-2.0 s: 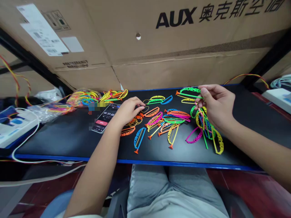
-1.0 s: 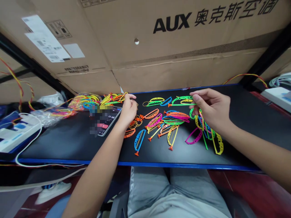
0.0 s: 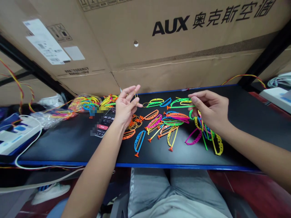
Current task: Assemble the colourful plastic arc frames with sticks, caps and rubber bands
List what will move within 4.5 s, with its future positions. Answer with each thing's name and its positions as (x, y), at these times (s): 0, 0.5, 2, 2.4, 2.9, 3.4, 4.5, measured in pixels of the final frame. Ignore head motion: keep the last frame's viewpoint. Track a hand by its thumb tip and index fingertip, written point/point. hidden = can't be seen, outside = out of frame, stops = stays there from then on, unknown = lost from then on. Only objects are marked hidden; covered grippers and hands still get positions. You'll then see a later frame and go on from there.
green arc frame with orange cap: (181, 103) (172, 113) (172, 119) (170, 118) (169, 120) (173, 116) (172, 117)
thin rubber band: (136, 97) (156, 108) hidden hidden hidden hidden hidden
left hand: (142, 97)/(136, 88) (162, 106)/(160, 94) (176, 122)/(172, 114) (170, 120)/(174, 115) (170, 121)/(174, 118) (169, 117)/(167, 114) (171, 117)/(167, 109)
right hand: (189, 97)/(189, 98) (179, 108)/(177, 110) (177, 119)/(170, 115) (174, 121)/(175, 124) (172, 123)/(171, 124) (183, 112)/(182, 114) (181, 115)/(179, 119)

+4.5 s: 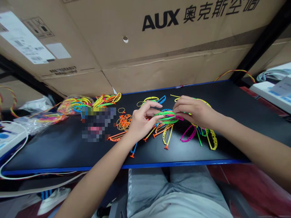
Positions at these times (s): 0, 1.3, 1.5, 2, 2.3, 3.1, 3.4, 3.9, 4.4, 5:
green arc frame with orange cap: (166, 115) (168, 122) stops
yellow arc frame: (179, 100) (179, 100) (179, 100) (183, 101) (184, 102) (184, 100) (190, 93) (179, 106) (174, 107) (174, 108)
left hand: (165, 115)/(160, 108) (138, 117)/(139, 116) (136, 116)/(137, 117) (134, 114)/(136, 115) (131, 109)/(133, 109) (137, 110)/(140, 109) (148, 112)/(149, 111) (157, 118)/(154, 116) (163, 115)/(159, 114) (163, 114)/(159, 114)
right hand: (175, 113)/(174, 117) (180, 104)/(176, 106) (182, 99)/(177, 100) (183, 103)/(181, 102) (184, 102)/(182, 101) (182, 96)/(180, 98) (184, 90)/(184, 92) (172, 108)/(173, 108) (170, 109)/(168, 114) (171, 109)/(169, 117)

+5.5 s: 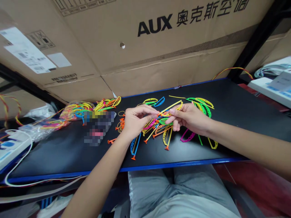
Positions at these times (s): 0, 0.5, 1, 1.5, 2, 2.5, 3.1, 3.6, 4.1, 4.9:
yellow arc frame: (173, 109) (172, 110) (184, 98) (198, 88) (196, 89) (196, 89) (185, 106) (175, 121) (170, 123) (168, 121)
small orange cap: (159, 114) (159, 116) (167, 108) (178, 94) (176, 95) (177, 95) (181, 113) (185, 130) hidden hidden
thin rubber band: hidden hidden hidden hidden (135, 124) (119, 101) (127, 103) (148, 110) (159, 119) hidden
left hand: (161, 116)/(159, 115) (162, 117)/(159, 116) (139, 112)/(139, 113) (133, 122)/(133, 123) (135, 122)/(134, 124) (131, 108)/(128, 107) (129, 104)/(126, 92) (159, 117)/(144, 87) (171, 130)/(169, 104) (172, 129)/(167, 106)
right hand: (168, 111)/(167, 118) (166, 113)/(168, 122) (178, 97)/(180, 105) (192, 84)/(191, 95) (190, 86)/(189, 96) (190, 86)/(189, 96) (184, 90)/(190, 109) (170, 109)/(179, 122) (165, 120)/(170, 128) (166, 121)/(167, 126)

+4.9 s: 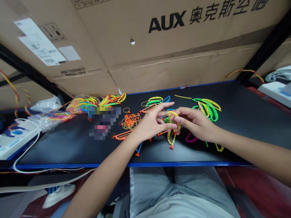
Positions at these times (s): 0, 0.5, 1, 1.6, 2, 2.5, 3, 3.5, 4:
yellow arc frame: (175, 120) (176, 116) (174, 116) (173, 119) (173, 119) (172, 120) (181, 104) (192, 110) (180, 131)
left hand: (178, 128)/(174, 104) (182, 128)/(183, 114) (183, 125)/(184, 111) (182, 121)/(180, 116) (183, 119)/(178, 117) (181, 119)/(179, 115) (155, 99)/(152, 97) (142, 105)/(144, 104) (144, 111)/(147, 108)
right hand: (174, 119)/(173, 124) (178, 112)/(178, 117) (176, 114)/(175, 118) (176, 116)/(174, 121) (177, 120)/(172, 121) (177, 122)/(173, 122) (183, 99)/(182, 102) (184, 95)/(193, 109) (174, 127)/(180, 129)

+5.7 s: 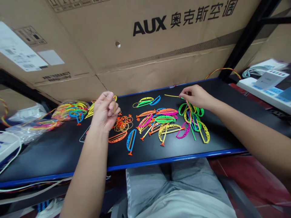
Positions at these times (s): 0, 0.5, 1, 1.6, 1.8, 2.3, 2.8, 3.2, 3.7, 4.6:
green arc frame: (183, 109) (183, 110) (179, 105) (161, 120) (160, 120) (159, 115) (157, 116) (156, 117) (157, 117) (157, 114)
thin rubber band: (113, 100) (125, 101) (133, 106) (142, 109) (145, 110) (153, 113) (152, 113) (154, 115) (154, 114) hidden
left hand: (116, 93)/(113, 97) (130, 101)/(122, 81) (140, 109)/(129, 86) (164, 131)/(155, 93) (165, 130)/(155, 93) (164, 124)/(152, 92) (163, 125)/(155, 95) (165, 126)/(157, 96) (165, 126)/(157, 96) (163, 113)/(166, 113)
right hand: (180, 96)/(181, 100) (184, 108)/(178, 108) (179, 103)/(176, 104) (166, 118)/(160, 119) (167, 116)/(160, 119) (166, 115)/(160, 115) (163, 121)/(161, 119) (162, 121)/(161, 119) (162, 122)/(163, 121) (159, 118)/(162, 113)

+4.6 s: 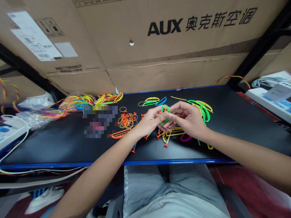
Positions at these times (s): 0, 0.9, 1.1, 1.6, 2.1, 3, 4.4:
green arc frame: (165, 114) (165, 116) (165, 116) (166, 116) (169, 114) (174, 104) (172, 105)
left hand: (171, 114)/(172, 114) (172, 115)/(170, 118) (172, 115)/(171, 117) (172, 114)/(170, 117) (158, 104)/(159, 100) (146, 118)/(145, 118) (160, 113)/(157, 112)
right hand: (168, 118)/(169, 114) (167, 119)/(169, 116) (166, 120)/(170, 116) (166, 117)/(171, 115) (169, 116)/(175, 113) (174, 105)/(181, 104) (175, 107)/(181, 106)

